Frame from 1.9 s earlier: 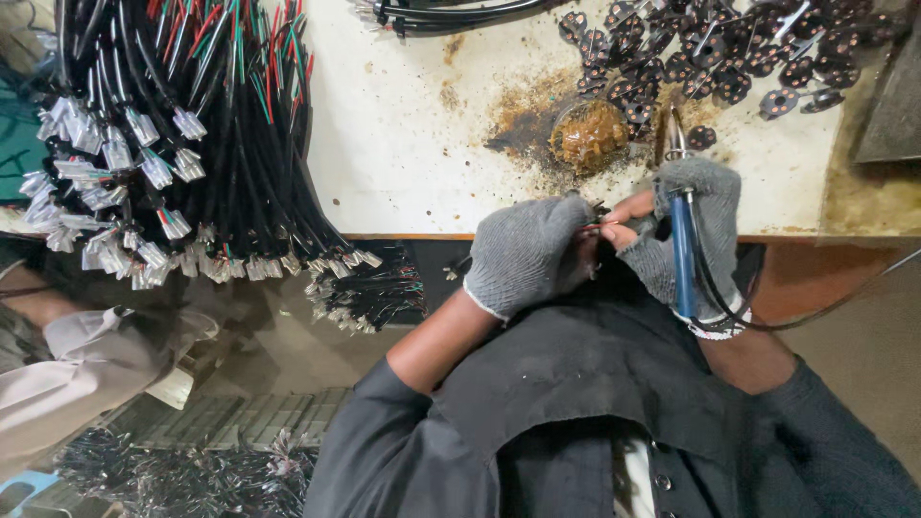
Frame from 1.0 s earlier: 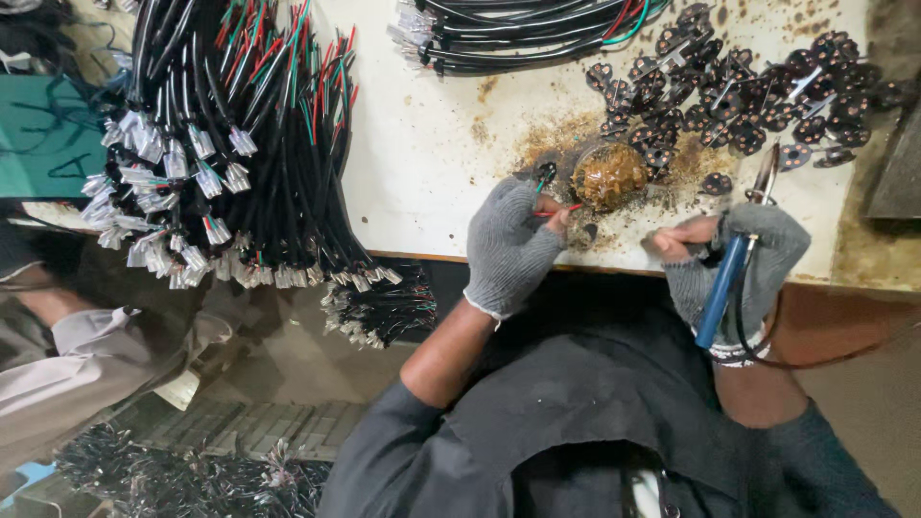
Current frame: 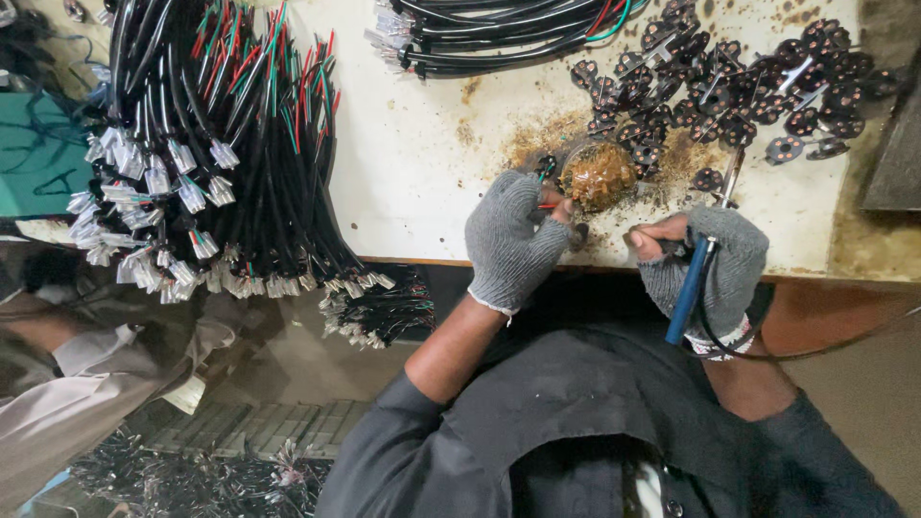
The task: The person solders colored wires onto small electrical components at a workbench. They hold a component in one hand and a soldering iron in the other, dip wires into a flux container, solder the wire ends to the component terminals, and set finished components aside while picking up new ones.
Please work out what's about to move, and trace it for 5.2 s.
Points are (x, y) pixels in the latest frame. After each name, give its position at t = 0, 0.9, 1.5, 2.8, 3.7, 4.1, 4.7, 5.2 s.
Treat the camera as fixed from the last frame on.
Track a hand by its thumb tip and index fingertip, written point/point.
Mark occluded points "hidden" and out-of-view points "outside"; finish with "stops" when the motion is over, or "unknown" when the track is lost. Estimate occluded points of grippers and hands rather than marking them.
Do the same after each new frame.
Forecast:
blue-handled soldering iron: (705, 248) (701, 285) (662, 265) (668, 316) (650, 313) (651, 310) (652, 314) (765, 267)
black cable with round contact disc: (544, 197) (594, 283) (587, 253) (590, 246) (585, 240) (584, 238) (585, 242) (585, 248)
left hand: (569, 204)/(552, 206) (601, 307)/(593, 307) (582, 260)/(580, 252) (583, 253)/(577, 243) (584, 258)/(577, 240) (584, 249)/(576, 236) (582, 251)/(574, 239) (585, 255)/(576, 249)
right hand: (631, 232)/(648, 236) (611, 289)/(624, 261) (611, 255)/(619, 240) (628, 300)/(633, 287) (633, 308)/(620, 291) (633, 304)/(624, 291) (635, 306)/(617, 291) (750, 298)/(705, 268)

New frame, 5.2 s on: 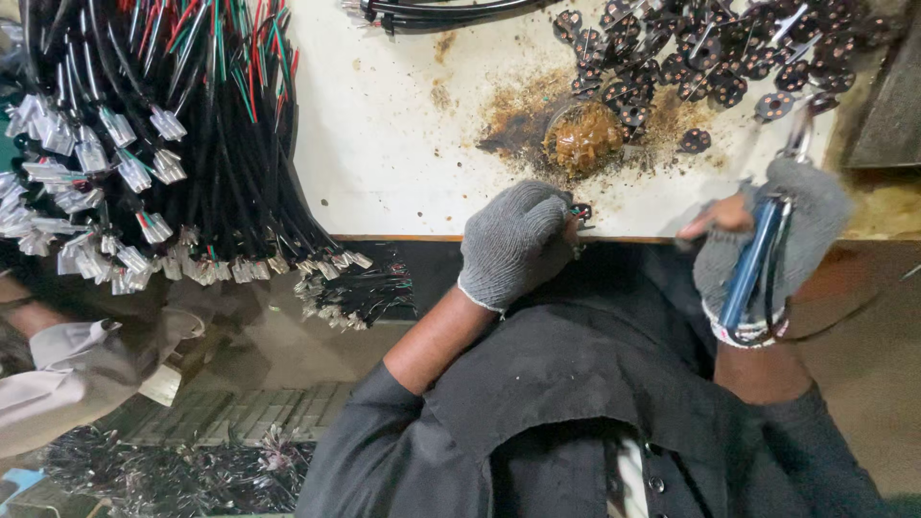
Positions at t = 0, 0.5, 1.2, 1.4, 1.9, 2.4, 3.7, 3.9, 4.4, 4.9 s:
blue-handled soldering iron: (766, 227) (728, 210) (659, 205) (640, 239) (666, 243) (690, 228) (656, 239) (654, 243) (705, 280) (674, 267)
black cable with round contact disc: (573, 216) (574, 228) (575, 221) (571, 220) (585, 223) (562, 143) hidden hidden hidden hidden
black cable with colored wires: hidden hidden hidden hidden hidden hidden (236, 225) (234, 228) (531, 274) (568, 283)
round black contact disc: (695, 141) (671, 153) (641, 169) (633, 173) (625, 185) (617, 196) stops
left hand: (573, 223)/(563, 217) (578, 228)/(568, 223) (578, 224)/(561, 223) (569, 224)/(559, 222) (586, 241)/(566, 233) (549, 149)/(563, 111) (269, 226)/(221, 212) (258, 221)/(221, 211) (498, 306)/(500, 287) (569, 312)/(569, 279)
right hand: (750, 261)/(701, 232) (672, 198)/(721, 160) (621, 186)/(641, 186) (615, 234)/(611, 230) (605, 247)/(616, 215) (628, 215)/(632, 191) (605, 227)/(616, 209) (598, 230)/(620, 217) (626, 285)/(700, 242) (611, 277)/(622, 272)

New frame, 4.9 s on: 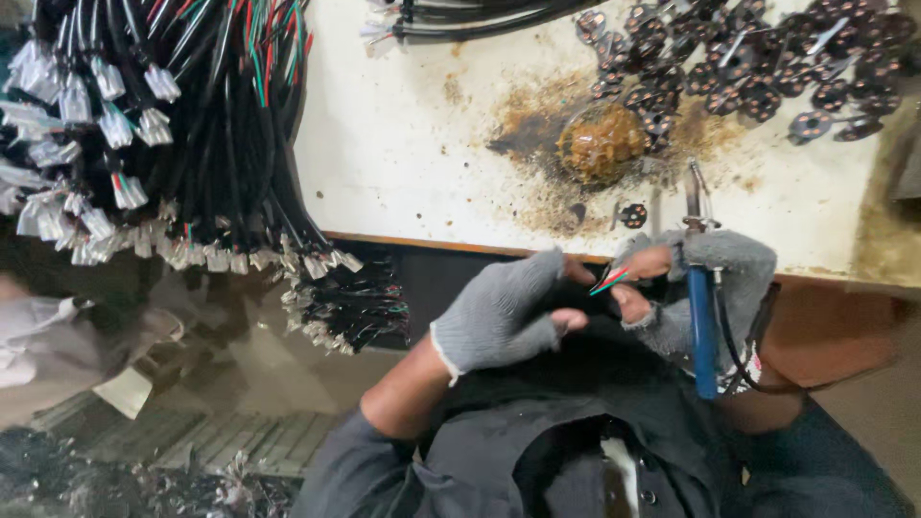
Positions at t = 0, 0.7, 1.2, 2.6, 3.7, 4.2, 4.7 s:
blue-handled soldering iron: (699, 281) (700, 322) (711, 387) (662, 394) (677, 324) (681, 318) (757, 279)
black cable with colored wires: (576, 291) (583, 298) (569, 330) (549, 343) (550, 319) (553, 313) hidden
left hand: (575, 321)/(577, 284) (559, 317)/(558, 290) (548, 365)/(545, 353) (538, 381)/(530, 327) (562, 330)/(552, 312) (562, 330)/(557, 304) (331, 174)/(289, 156)
right hand: (625, 288)/(638, 284) (611, 298)/(636, 292) (629, 321)/(639, 308) (590, 335)/(601, 327) (591, 334)/(606, 325) (602, 331)/(619, 318) (672, 265)/(689, 265)

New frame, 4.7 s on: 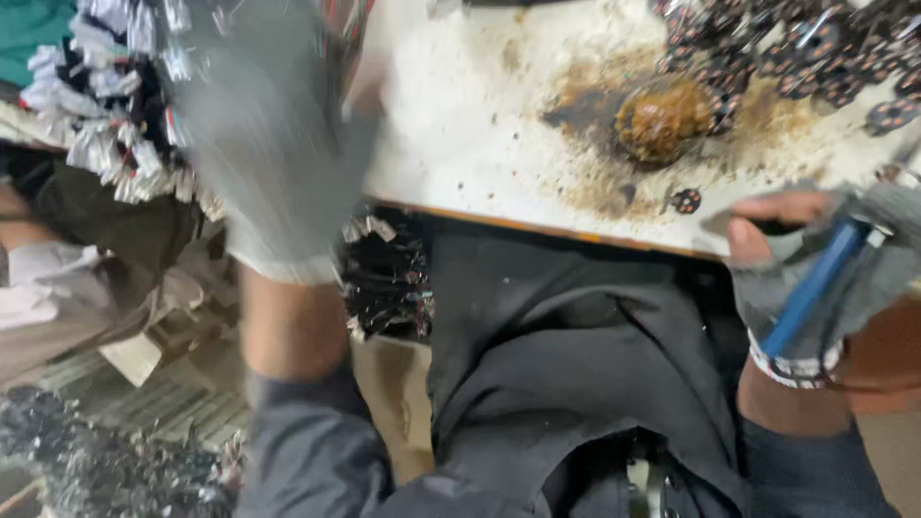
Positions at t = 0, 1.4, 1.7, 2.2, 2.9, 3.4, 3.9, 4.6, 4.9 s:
blue-handled soldering iron: (835, 256) (721, 244) (722, 255) (728, 229) (765, 229) (751, 269) (770, 268) (770, 267) (758, 239)
black cable with colored wires: hidden (295, 172) (285, 209) (203, 220) (442, 208) (624, 254) (625, 257) (615, 253) (629, 251)
left hand: (406, 94)/(366, 70) (218, 220)/(245, 123) (260, 250)/(242, 200) (226, 203)/(190, 215) (446, 194)/(447, 189) (631, 264)/(629, 245) (643, 265)/(640, 257) (645, 262)/(641, 246) (632, 260)/(639, 244)
right hand: (738, 240)/(756, 241) (676, 220)/(682, 195) (678, 214)/(683, 191) (678, 200)/(686, 179) (692, 215)/(707, 199) (682, 265)/(702, 250) (666, 282)/(681, 261) (665, 266)/(680, 256) (678, 235)/(713, 227)

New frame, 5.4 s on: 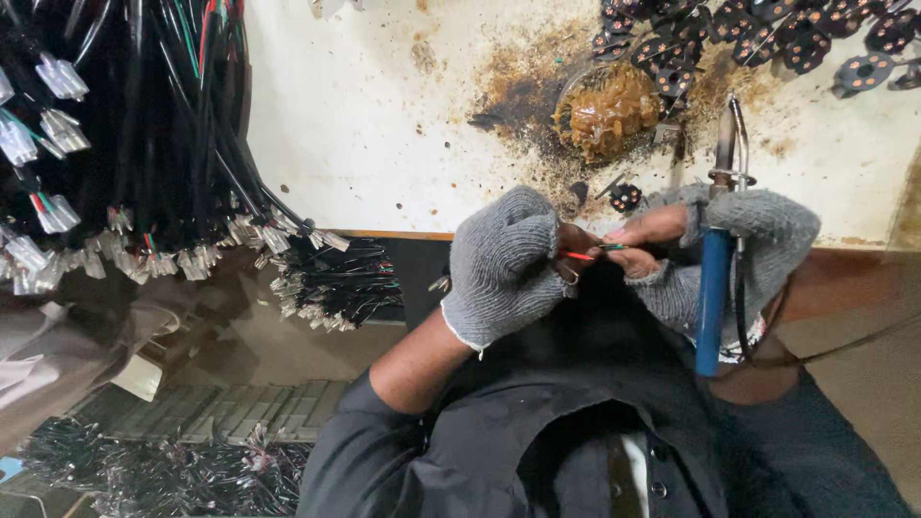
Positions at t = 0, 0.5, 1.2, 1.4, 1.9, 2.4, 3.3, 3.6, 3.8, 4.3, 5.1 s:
blue-handled soldering iron: (717, 240) (721, 237) (723, 237) (724, 238) (735, 239) (710, 199) (732, 274) (713, 297) (705, 303) (675, 303) (676, 311)
black cable with colored wires: (574, 253) (574, 250) (571, 243) (576, 248) (516, 226) (521, 148) (591, 225) (597, 220) stops
left hand: (581, 268)/(575, 252) (588, 258)/(582, 242) (581, 259)/(566, 236) (582, 266)/(562, 243) (560, 212)/(539, 216) (568, 150)/(543, 144) (596, 255)/(584, 216) (594, 241)/(588, 211) (600, 229)/(590, 206) stops
right hand: (610, 247)/(630, 230) (616, 248)/(715, 210) (617, 254)/(631, 228) (621, 246)/(632, 233) (632, 223)/(664, 214) (635, 187)/(660, 171) (689, 312)/(690, 243) (680, 286)/(693, 249) (656, 298)/(672, 262) (643, 297)/(656, 294) (646, 301)/(652, 293)

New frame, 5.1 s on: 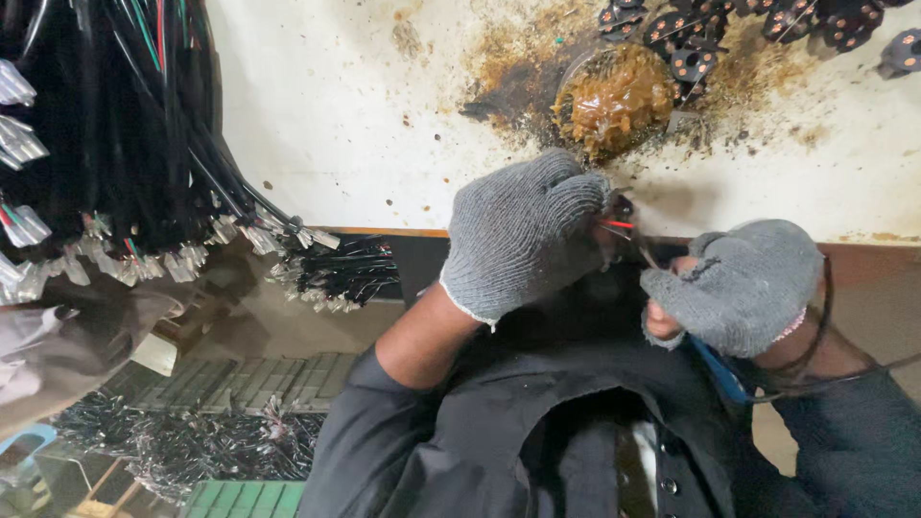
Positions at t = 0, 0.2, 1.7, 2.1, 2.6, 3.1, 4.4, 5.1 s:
blue-handled soldering iron: (685, 317) (687, 314) (751, 257) (763, 262) (757, 257) (748, 267) (779, 248) (680, 265)
black cable with colored wires: (604, 224) (608, 225) (591, 246) (603, 248) (601, 250) (597, 255) (503, 207) (595, 267)
round black contact disc: (620, 207) (620, 207) (624, 220) (624, 195) (625, 196) (607, 176) (501, 98) (614, 242)
left hand: (603, 236)/(593, 211) (606, 236)/(592, 213) (603, 278)/(599, 234) (612, 273)/(603, 255) (604, 282)/(599, 254) (605, 282)/(587, 261) (558, 211)/(538, 218) (593, 308)/(580, 281)
right hand: (654, 304)/(660, 296) (653, 306)/(662, 300) (637, 248)/(643, 231) (642, 266)/(667, 243) (636, 274)/(675, 242) (629, 269)/(687, 248) (656, 233)/(729, 216) (633, 250)/(626, 235)

